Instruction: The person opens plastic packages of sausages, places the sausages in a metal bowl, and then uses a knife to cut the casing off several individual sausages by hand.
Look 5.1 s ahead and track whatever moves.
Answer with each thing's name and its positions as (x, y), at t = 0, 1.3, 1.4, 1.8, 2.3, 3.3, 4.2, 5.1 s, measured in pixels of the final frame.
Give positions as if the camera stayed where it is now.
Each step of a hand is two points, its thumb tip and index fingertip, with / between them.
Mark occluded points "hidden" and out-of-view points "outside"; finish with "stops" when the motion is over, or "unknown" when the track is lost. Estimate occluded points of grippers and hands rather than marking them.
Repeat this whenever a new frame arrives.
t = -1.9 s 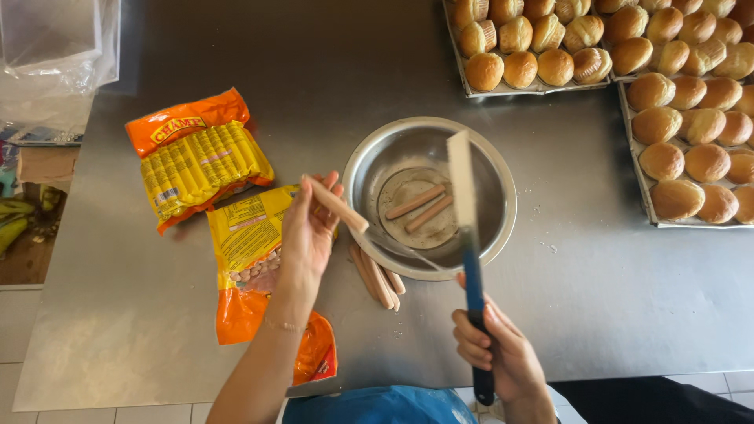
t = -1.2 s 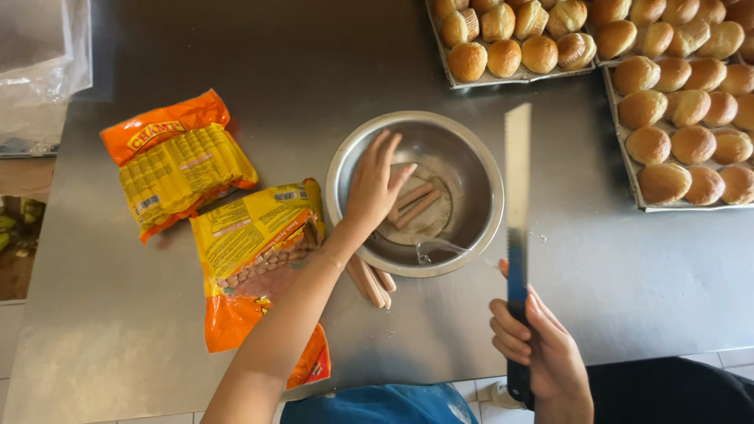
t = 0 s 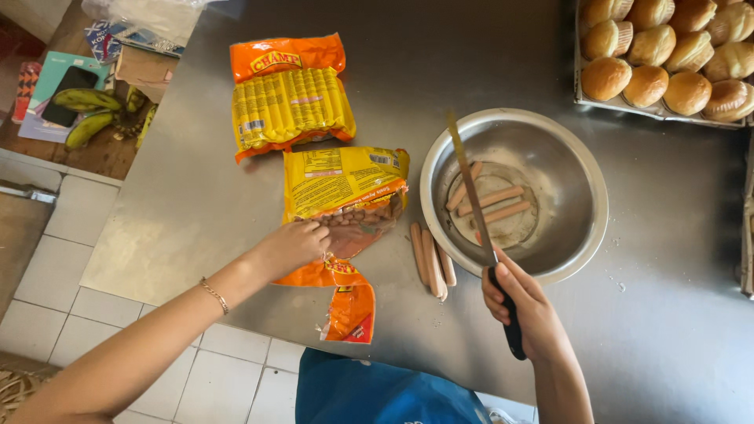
serrated knife with black handle: (484, 236) (415, 250) (408, 256) (408, 254) (462, 255) (426, 245) (414, 252) (430, 226)
pink sausage: (419, 253) (402, 269) (401, 270) (401, 271) (399, 251) (405, 255) (411, 271) (387, 252)
left hand: (316, 246)/(325, 241) (434, 276)/(444, 263) (431, 280)/(443, 265) (426, 284)/(437, 267) (389, 236)/(392, 226) (421, 251)/(426, 236) (426, 254)/(425, 245) (438, 256)/(421, 245)
right hand: (497, 268)/(474, 243) (462, 316)/(458, 263) (461, 317)/(455, 265) (465, 315)/(455, 265) (478, 305)/(454, 261) (464, 301)/(459, 260) (458, 298)/(454, 258) (455, 288)/(453, 253)

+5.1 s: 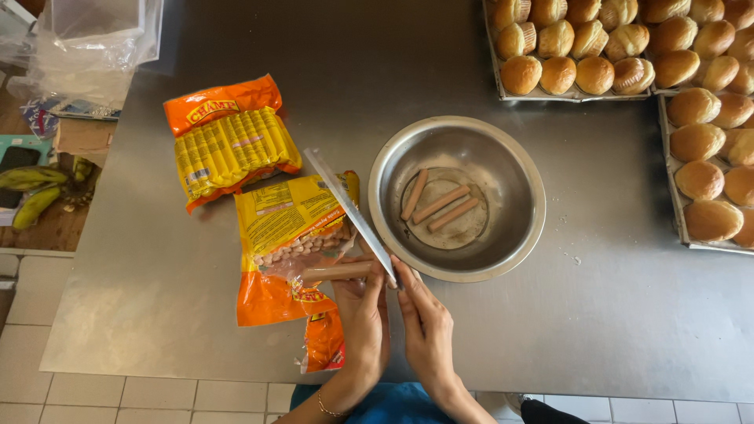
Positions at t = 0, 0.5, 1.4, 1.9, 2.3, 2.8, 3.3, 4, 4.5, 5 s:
serrated knife with black handle: (371, 239) (396, 246) (353, 259) (359, 246) (379, 260) (406, 247) (422, 237) (386, 226) (338, 233) (344, 237)
pink sausage: (342, 271) (364, 256) (359, 248) (366, 256) (355, 243) (351, 247) (349, 247) (230, 307) (194, 307) (226, 258)
clear plastic sausage casing: hidden hidden hidden hidden hidden hidden (392, 254) (311, 262) (298, 261) (308, 254)
left hand: (381, 266)/(366, 258) (374, 261)/(363, 227) (363, 260)/(362, 227) (363, 260)/(368, 246) (364, 253)/(362, 220) (365, 255)/(358, 219) (360, 281)/(352, 217) (218, 331)/(238, 279) (184, 323)/(209, 290) (212, 260)/(227, 235)
right hand: (404, 293)/(397, 260) (419, 289)/(402, 258) (397, 302)/(388, 261) (400, 295)/(389, 260) (403, 294)/(386, 266) (417, 277)/(392, 261) (434, 268)/(414, 255) (398, 246)/(398, 272) (344, 250)/(334, 237) (321, 259)/(328, 245)

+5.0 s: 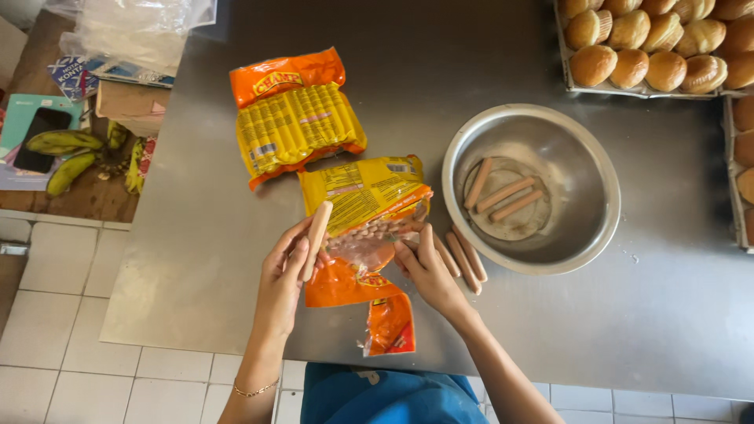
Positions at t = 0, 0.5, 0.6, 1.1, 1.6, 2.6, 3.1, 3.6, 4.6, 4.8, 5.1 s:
serrated knife with black handle: (422, 224) (641, 209) (640, 221) (590, 231) (452, 248) (500, 247) (458, 246) (486, 240) (465, 238) (465, 235) (459, 240)
pink sausage: (315, 239) (512, 207) (527, 215) (548, 214) stops
pink sausage: (445, 253) (445, 253) (445, 253) (456, 265) (469, 270) (465, 280) (456, 279) (461, 274) (460, 264) (461, 267) (455, 270)
left hand: (305, 240)/(313, 215) (527, 210)/(541, 187) (516, 206)/(533, 184) (432, 258)/(456, 252) (476, 277)/(477, 247) (471, 283)/(471, 268) (465, 283)/(462, 261) (462, 279)/(460, 260) (457, 270)/(460, 255) (465, 276)/(461, 257) (462, 281)/(455, 256)
right hand: (398, 245)/(402, 231) (633, 251)/(635, 223) (633, 265)/(635, 234) (591, 274)/(586, 241) (519, 302)/(495, 251) (537, 284)/(505, 244) (508, 296)/(485, 255) (517, 281)/(477, 247) (509, 281)/(478, 253) (511, 291)/(483, 251) (512, 295)/(485, 251)

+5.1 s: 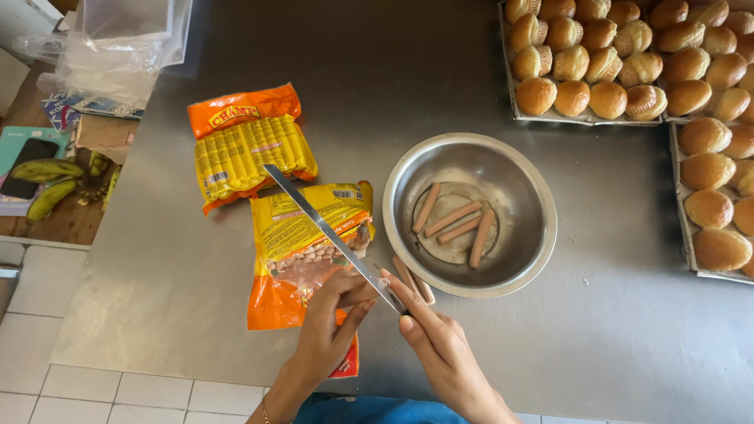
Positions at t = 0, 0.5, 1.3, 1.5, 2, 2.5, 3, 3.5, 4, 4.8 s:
serrated knife with black handle: (357, 264) (358, 261) (387, 262) (377, 262) (360, 250) (366, 250) (345, 248) (357, 259) (370, 272) (478, 295)
pink sausage: (358, 293) (362, 290) (339, 276) (354, 277) (350, 285) (347, 275) (349, 284) (348, 288) (348, 287) (367, 228)
left hand: (370, 304)/(367, 280) (364, 292)/(377, 285) (330, 259)/(347, 275) (353, 274)/(370, 262) (355, 280)/(367, 276) (342, 278)/(360, 260) (356, 283)/(357, 267) (359, 289)/(353, 269) (340, 275)/(347, 284) (347, 203)/(362, 198)
right hand: (401, 318)/(386, 274) (402, 308)/(386, 275) (410, 304)/(386, 272) (393, 304)/(380, 263) (387, 307)/(372, 266) (388, 301)/(372, 264) (376, 308)/(365, 263) (386, 308)/(368, 270) (386, 305)/(371, 309) (485, 335)/(463, 306)

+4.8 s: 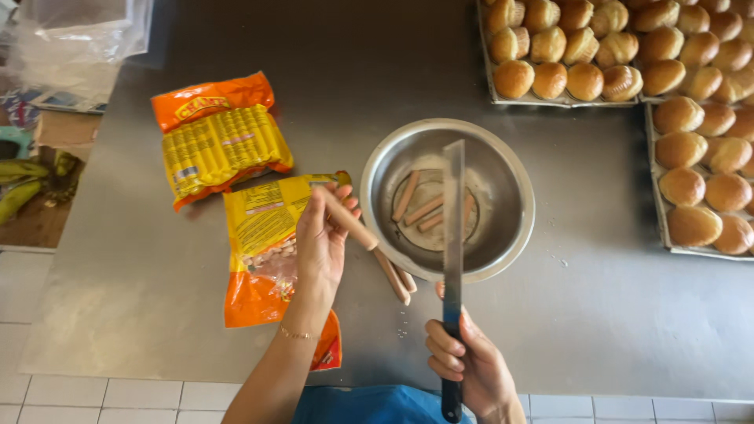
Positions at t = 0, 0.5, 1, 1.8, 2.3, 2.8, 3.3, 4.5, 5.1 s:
serrated knife with black handle: (452, 280) (530, 283) (317, 257) (345, 251) (403, 252) (442, 253) (381, 264) (399, 265) (346, 259)
pink sausage: (345, 218) (412, 202) (408, 211) stops
pink sausage: (391, 274) (391, 274) (391, 274) (391, 274) (391, 274) (387, 271) (357, 289) (355, 294) (348, 292)
clear plastic sausage casing: (406, 264) (486, 275) (304, 262) (306, 251) (300, 250) hidden hidden hidden hidden
left hand: (317, 193)/(334, 188) (422, 181)/(409, 148) (286, 272)/(294, 259) (294, 270)/(295, 256) (274, 271)/(283, 267) (388, 296)/(401, 289) (375, 292)/(367, 274) (357, 290)/(378, 287) (361, 292)/(366, 286)
right hand: (460, 320)/(438, 292) (534, 322)/(510, 293) (339, 278)/(323, 260) (358, 269)/(341, 262) (416, 278)/(392, 263) (453, 281)/(425, 263) (410, 313)/(391, 276) (420, 303)/(401, 260) (396, 307)/(380, 269)

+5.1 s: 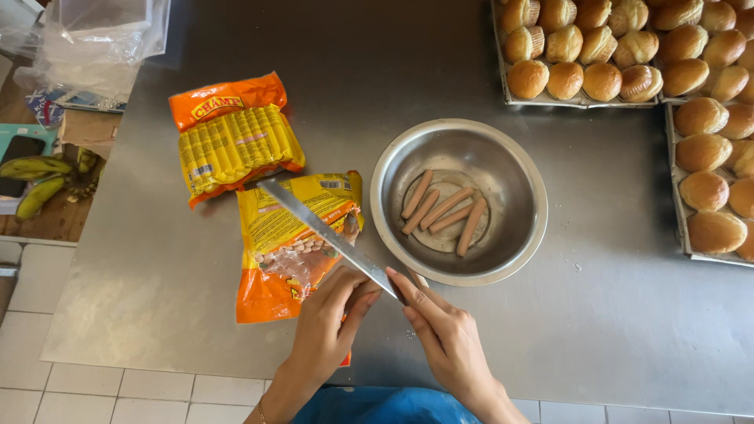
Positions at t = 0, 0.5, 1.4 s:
serrated knife with black handle: (358, 259) (387, 261) (425, 265)
left hand: (373, 292)/(378, 286) (386, 307)/(388, 287) (359, 259)/(386, 268)
right hand: (408, 308)/(392, 270) (418, 303)/(388, 279) (442, 309)/(413, 291)

